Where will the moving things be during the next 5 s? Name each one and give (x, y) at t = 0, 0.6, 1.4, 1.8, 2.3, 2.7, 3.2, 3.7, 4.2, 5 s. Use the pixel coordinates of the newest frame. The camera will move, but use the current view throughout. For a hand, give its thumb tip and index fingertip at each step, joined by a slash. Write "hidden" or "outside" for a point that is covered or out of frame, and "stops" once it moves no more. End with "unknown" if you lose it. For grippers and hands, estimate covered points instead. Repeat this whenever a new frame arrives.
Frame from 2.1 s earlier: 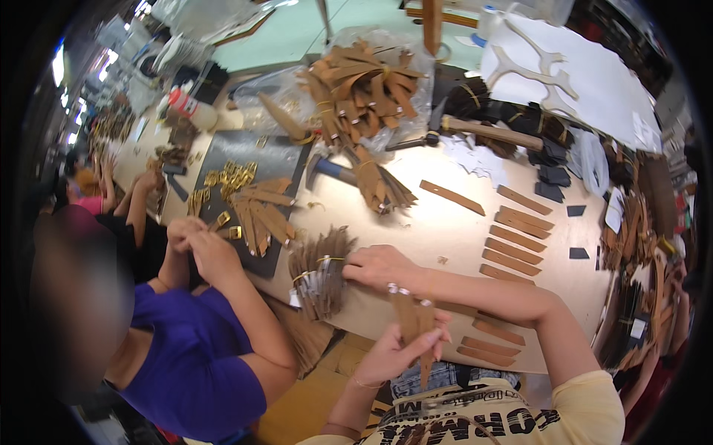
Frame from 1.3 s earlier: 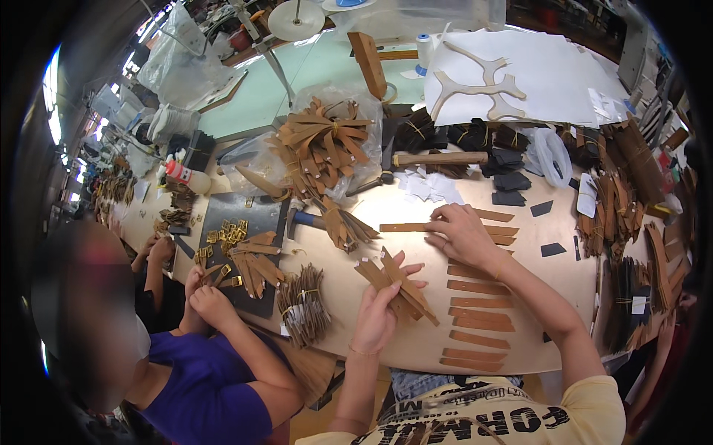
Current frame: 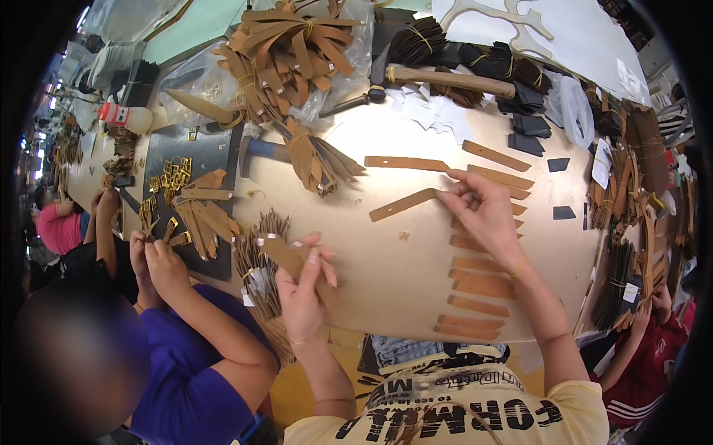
tan leather strip: (408, 164) (408, 164) (412, 164) (403, 199) stops
tan leather strip: (404, 204) (412, 209) (403, 226) stops
tan leather strip: hidden hidden hidden hidden hidden hidden (415, 300) (423, 280) (410, 177) (410, 177)
tan leather strip: (299, 265) (374, 228) (388, 261) (390, 267) (380, 264) (406, 268) (400, 267) (396, 278) (359, 271) (395, 264)
left hand: (314, 252)/(315, 235) (374, 230)/(365, 220) (382, 252)/(382, 227) (385, 260)/(395, 229) (387, 257)/(376, 227) (423, 275)/(448, 260) (416, 277)/(437, 277) (403, 274)/(434, 268) (362, 262)/(392, 241) (411, 267)/(432, 248)
right hand: (444, 195)/(446, 180) (446, 206)/(441, 193) (443, 178)/(443, 158) (429, 206)/(431, 196) (429, 213)/(433, 199) (431, 238)/(424, 229) (436, 288)/(424, 265) (451, 255)/(442, 243) (441, 174)/(443, 174) (422, 260)/(420, 244)

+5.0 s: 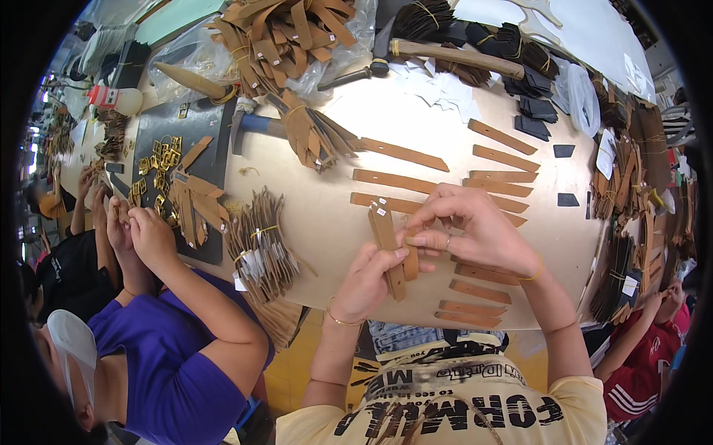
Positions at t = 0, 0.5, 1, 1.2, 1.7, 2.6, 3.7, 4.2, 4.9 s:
tan leather strip: (410, 256) (406, 228) (408, 127) (402, 137) stops
tan leather strip: hidden hidden hidden hidden (424, 235) (418, 247) (393, 222) (405, 125) (406, 118)
tan leather strip: (387, 245) (382, 224) (324, 239) (353, 239) (421, 247) (388, 235) (320, 243) (320, 239) (346, 223)
left hand: (403, 248)/(425, 228) (411, 238)/(419, 228) (344, 226)/(361, 211) (356, 224)/(389, 208) (426, 257)/(441, 251) (393, 246)/(415, 244) (310, 246)/(330, 220) (313, 242)/(334, 217) (364, 233)/(369, 212)
right hand: (415, 241)/(413, 223) (429, 222)/(424, 210) (436, 130)/(437, 127) (432, 132)/(433, 127) (420, 237)/(411, 204) (444, 241)/(432, 232) (431, 227)/(423, 217) (439, 124)/(438, 121) (440, 121)/(443, 114)

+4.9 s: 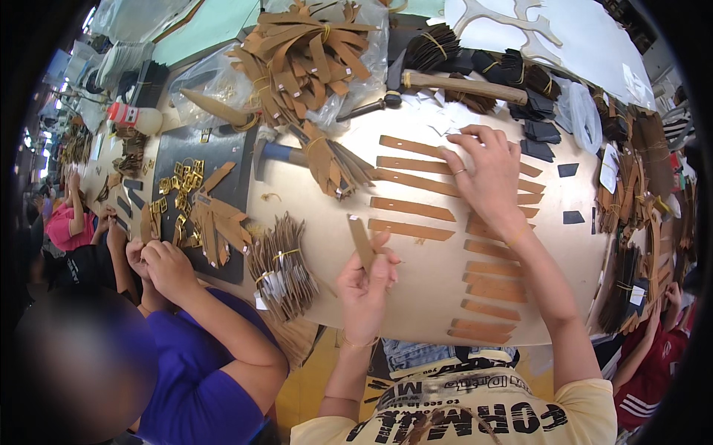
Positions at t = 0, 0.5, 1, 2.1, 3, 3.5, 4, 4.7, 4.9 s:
tan leather strip: (412, 208) (412, 208) (412, 208) (412, 208) (411, 210) (402, 248) (411, 241) stops
tan leather strip: (411, 230) (411, 230) (411, 230) (411, 230) (409, 231) (402, 269) (410, 268) stops
tan leather strip: hidden (413, 283) (404, 252) (401, 250) (398, 255) (391, 290) (400, 295) stops
tan leather strip: (363, 247) (397, 268) (356, 253) (402, 277) (431, 316) (466, 246) (404, 205) (412, 202) (412, 202)
left hand: (380, 256)/(385, 236) (413, 286)/(411, 268) (376, 272)/(372, 256) (395, 295)/(393, 275) (425, 242)/(424, 199) (420, 284)/(413, 241) (424, 271)/(403, 224) (403, 293)/(373, 258) (413, 317)/(390, 291)
right hand: (450, 149)/(453, 142) (438, 274)/(433, 260) (436, 260)/(437, 247) (445, 293)/(448, 267) (457, 319)/(457, 313) (481, 266)/(486, 251) (428, 216)/(433, 206) (593, 242)/(594, 239) (596, 255)/(597, 250)

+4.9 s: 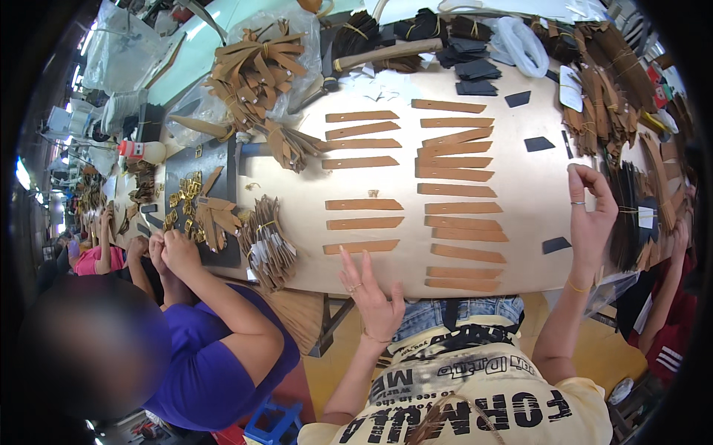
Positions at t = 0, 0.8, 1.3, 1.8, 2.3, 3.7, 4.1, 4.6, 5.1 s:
white plastic bag: (519, 44) (519, 44) (519, 44) (519, 44) (519, 44) (506, 40) (507, 45) (504, 46) (499, 39)
left hand: (394, 278)/(364, 252) (398, 234)/(366, 200) (391, 218)/(359, 182) (432, 266)/(405, 224) (471, 294)/(464, 250) (485, 61)/(481, 41) (480, 65)/(475, 48) (481, 60)/(479, 40) (481, 62)/(478, 40)
right hand: (572, 174)/(574, 170) (565, 185)/(566, 181) (567, 175)/(570, 170) (566, 180)/(570, 171) (575, 189)/(579, 181) (519, 59)/(516, 50) (494, 60)/(495, 49) (500, 60)/(491, 51) (492, 53)/(497, 49)

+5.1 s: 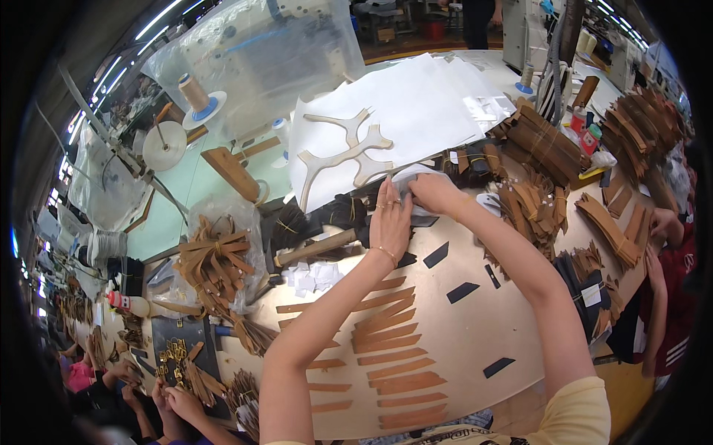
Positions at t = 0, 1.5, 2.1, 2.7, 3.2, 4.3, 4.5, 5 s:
black trapezoid piece: (462, 291) (462, 291) (457, 272) (453, 262) stops
white plastic bag: (417, 187) (426, 210) stops
small black slotted strip: hidden hidden hidden (453, 305) (460, 338) (450, 333) (450, 332) (446, 337)
left hand: (403, 218)/(397, 196) (416, 341)/(416, 325) (442, 323)/(453, 305) (414, 343)/(415, 323) (453, 334)/(454, 322) (444, 345)/(448, 330) (442, 345)/(446, 332) (429, 343)/(433, 331)
right hand: (414, 201)/(419, 194) (457, 304)/(464, 301) (457, 277)/(462, 265) (461, 320)/(464, 309) (475, 341)/(473, 341) (454, 345)/(454, 340) stops

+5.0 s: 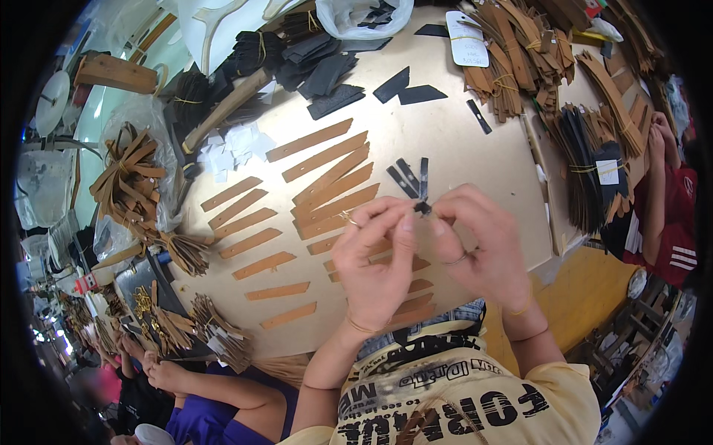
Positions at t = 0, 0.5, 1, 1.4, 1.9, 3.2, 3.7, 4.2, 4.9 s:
small black slotted strip: (423, 208) (441, 144) stops
small black slotted strip: hidden (415, 192) (439, 198) (436, 203) (496, 181) (491, 170) stops
small black slotted strip: hidden hidden hidden hidden (381, 192) (420, 194) (367, 126) (407, 136) (407, 136)
small black slotted strip: hidden hidden hidden hidden hidden hidden (483, 161) (468, 171) (468, 171)
small black slotted strip: (423, 177) (423, 177) (423, 177) (423, 177) (423, 177) (423, 177) (423, 177) (425, 176) (439, 223)
left hand: (400, 218)/(404, 199) (392, 211)/(395, 194) (426, 224)/(431, 204) (426, 227)/(430, 209) (353, 212)/(355, 195) (406, 222)/(406, 201) (357, 147)/(357, 135) (358, 187)/(357, 171) (430, 239)/(432, 220)
right hand: (440, 219)/(443, 212) (477, 189)/(483, 185) (442, 229)/(443, 217) (442, 226)/(445, 222) (487, 191)/(492, 194) (427, 226)/(426, 214) (496, 186)/(497, 183) (428, 203)/(437, 189) (449, 243)/(448, 228)

